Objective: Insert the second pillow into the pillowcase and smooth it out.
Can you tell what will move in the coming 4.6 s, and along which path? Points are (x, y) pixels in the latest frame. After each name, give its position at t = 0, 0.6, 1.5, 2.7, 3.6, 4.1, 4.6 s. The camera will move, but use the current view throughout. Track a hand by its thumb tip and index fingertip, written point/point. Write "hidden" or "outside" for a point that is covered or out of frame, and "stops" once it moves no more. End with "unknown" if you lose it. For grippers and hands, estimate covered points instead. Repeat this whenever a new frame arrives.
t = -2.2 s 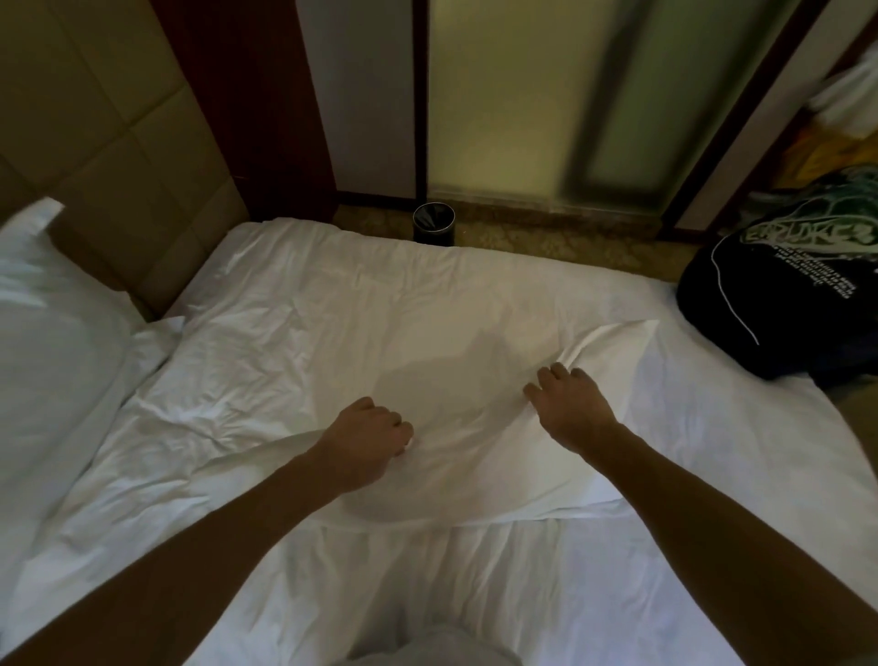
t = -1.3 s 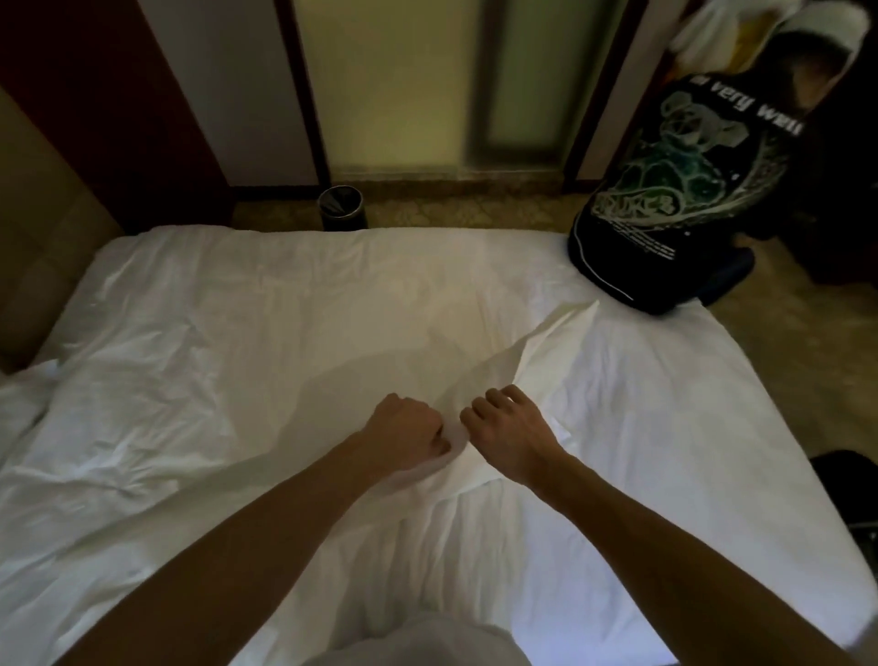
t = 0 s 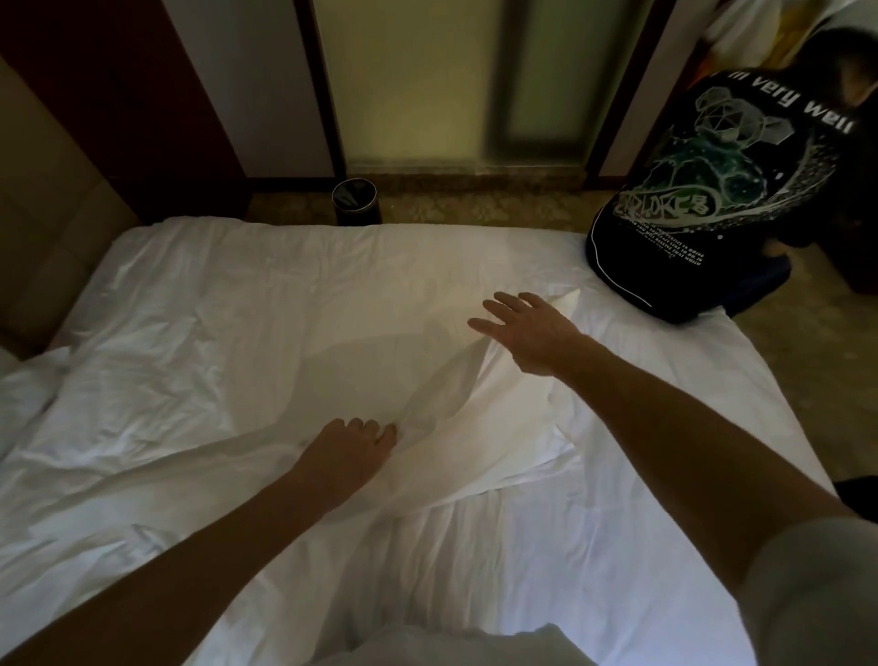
white pillow with flanged case: (384, 460) (404, 453) (424, 455) (442, 457) (391, 466) (377, 457) (287, 437)
left hand: (343, 468)/(370, 438) (458, 425)/(432, 382) (504, 402)/(498, 393) (506, 410)/(491, 403) (300, 490)/(299, 447) (237, 490)/(232, 482) (130, 422)/(100, 419)
right hand: (518, 346)/(476, 316) (541, 358)/(540, 350) (663, 355)/(660, 373) (583, 387)/(564, 362) (482, 417)/(465, 398) (478, 397)/(477, 387) (394, 357)/(408, 358)

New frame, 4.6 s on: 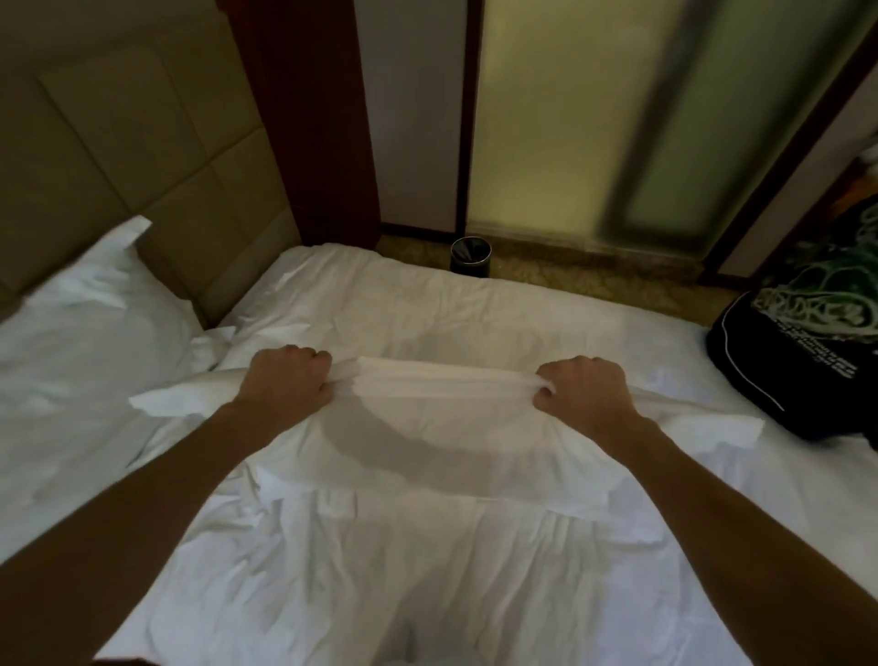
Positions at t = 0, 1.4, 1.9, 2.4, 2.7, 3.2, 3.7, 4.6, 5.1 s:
white pillow with flanged case: (439, 433) (388, 443) (386, 369) (375, 292) (363, 306) (324, 318) (316, 284) (249, 200) (239, 185)
left hand: (328, 387)/(310, 379) (281, 428)/(277, 403) (267, 337)/(247, 339) (262, 290)/(244, 274) (254, 318)/(239, 300) (264, 288)/(261, 287) (239, 260)/(239, 261) (177, 190)/(166, 190) (162, 184)/(148, 182)
right hand: (541, 388)/(551, 392) (504, 406)/(506, 390) (462, 288)/(454, 269) (447, 227)/(440, 222) (425, 243)/(418, 239) (403, 257)/(400, 252) (399, 222)/(390, 214) (278, 137)/(271, 137) (263, 132)/(254, 135)

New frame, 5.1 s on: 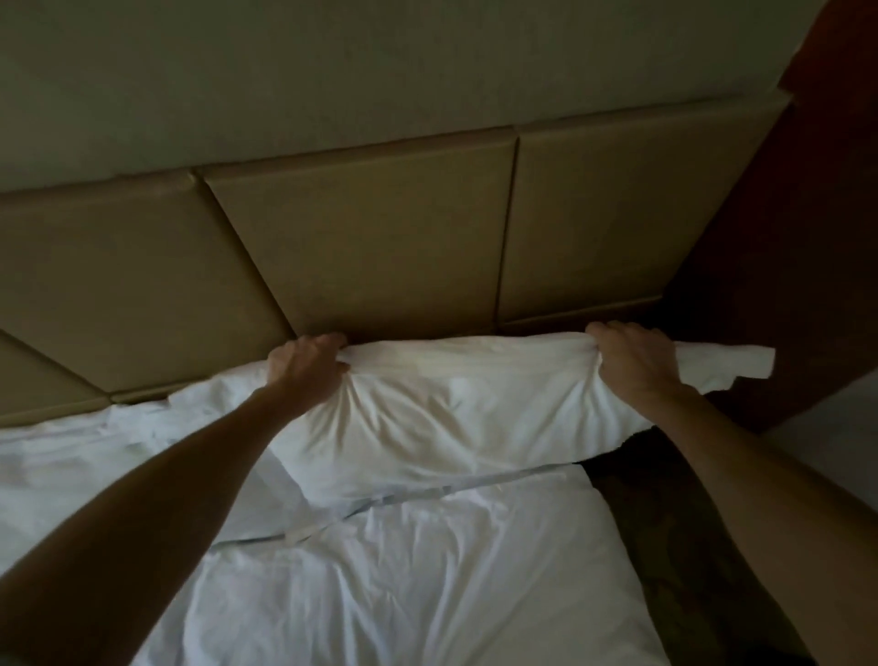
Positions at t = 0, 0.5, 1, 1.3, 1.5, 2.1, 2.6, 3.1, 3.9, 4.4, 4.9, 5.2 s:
white pillow with flanged case: (473, 412) (480, 415) (486, 446) (490, 456) (481, 431) (469, 422) (453, 418) (442, 421) (446, 418) (453, 413) stops
left hand: (349, 361)/(346, 340) (345, 390)/(351, 360) (340, 390)/(348, 354) (349, 394)/(358, 371) (344, 371)/(352, 356) (336, 392)/(346, 364) (326, 420)/(324, 376) (308, 460)/(295, 415) (298, 388)/(285, 399) (276, 422)/(280, 395) (166, 481)/(190, 454) (109, 516)/(143, 489)
right hand: (613, 351)/(594, 341) (608, 363)/(599, 359) (664, 367)/(655, 372) (616, 365)/(609, 363) (602, 346)/(593, 345) (575, 377)/(572, 351) (519, 397)/(520, 349) (496, 388)/(498, 356) (435, 417)/(429, 378) (384, 441)/(376, 390) (310, 516)/(328, 459) (251, 626)/(294, 565)

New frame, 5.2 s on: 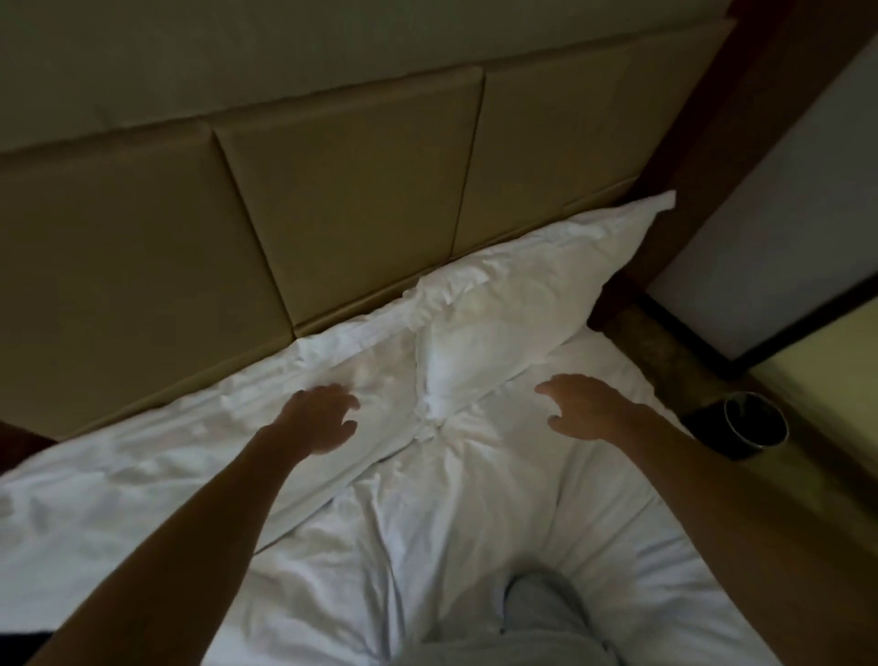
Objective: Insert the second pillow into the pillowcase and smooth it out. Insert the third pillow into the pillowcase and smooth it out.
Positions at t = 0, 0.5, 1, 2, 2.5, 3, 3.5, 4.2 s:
left hand: (358, 420)/(359, 399) (361, 492)/(367, 476) (496, 664)/(496, 639) outside outside outside unknown
right hand: (547, 416)/(541, 381) (553, 543)/(558, 507) outside outside outside outside outside unknown

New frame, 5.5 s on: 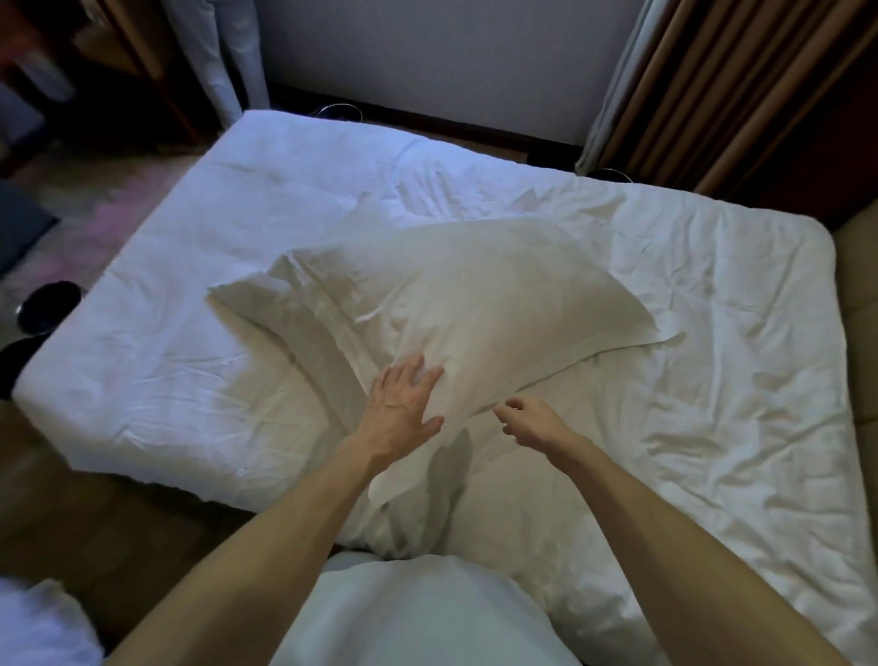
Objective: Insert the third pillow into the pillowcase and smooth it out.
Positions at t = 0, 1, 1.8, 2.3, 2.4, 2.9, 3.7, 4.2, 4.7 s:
white pillow with flanged case: (466, 316) (462, 307) (554, 293) (579, 326) (579, 328) (599, 337) (608, 335) (601, 334) (586, 328)
left hand: (442, 417)/(438, 367) (427, 344)/(437, 309) (565, 331)/(568, 311) (518, 281)/(534, 243) (508, 292)/(521, 260) (560, 306)/(581, 264) (568, 264)/(587, 244) (511, 257)/(539, 232) (517, 267)/(545, 235)
right hand: (496, 410)/(506, 430) (482, 373)/(478, 373) (596, 181)/(593, 202) (642, 335)/(658, 352) (661, 346)/(673, 362) (714, 398)/(714, 415) (724, 396)/(730, 374) (727, 460)/(719, 424) (654, 399)/(699, 413)

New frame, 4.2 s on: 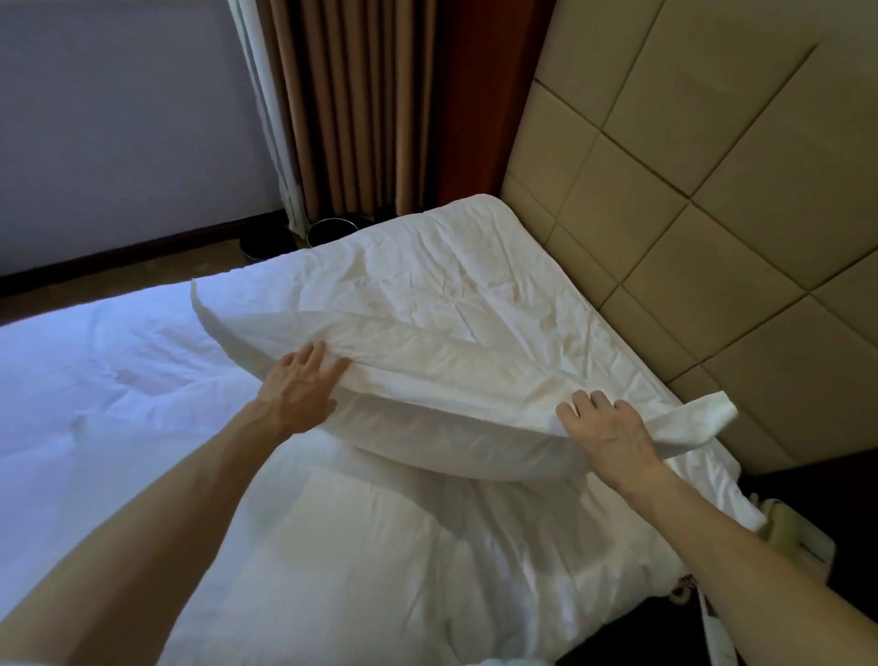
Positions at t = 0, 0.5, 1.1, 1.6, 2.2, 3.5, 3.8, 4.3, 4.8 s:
white pillow with flanged case: (453, 398) (433, 401) (447, 403) (438, 381) (428, 382) (432, 397) (441, 403) (445, 406) (444, 412)
left hand: (335, 399)/(342, 357) (346, 402)/(347, 354) (267, 392)/(282, 344) (220, 361)/(225, 305) (208, 352)/(208, 355) (468, 450)/(463, 393) (471, 442)/(466, 392) (466, 442)/(467, 392) (458, 444)/(465, 400)
right hand: (612, 445)/(590, 423) (543, 441)/(571, 423) (388, 388)/(379, 354) (396, 380)/(381, 343) (383, 377)/(379, 343) (561, 442)/(592, 413) (646, 481)/(676, 458) (735, 573)/(719, 555) (581, 448)/(570, 429)

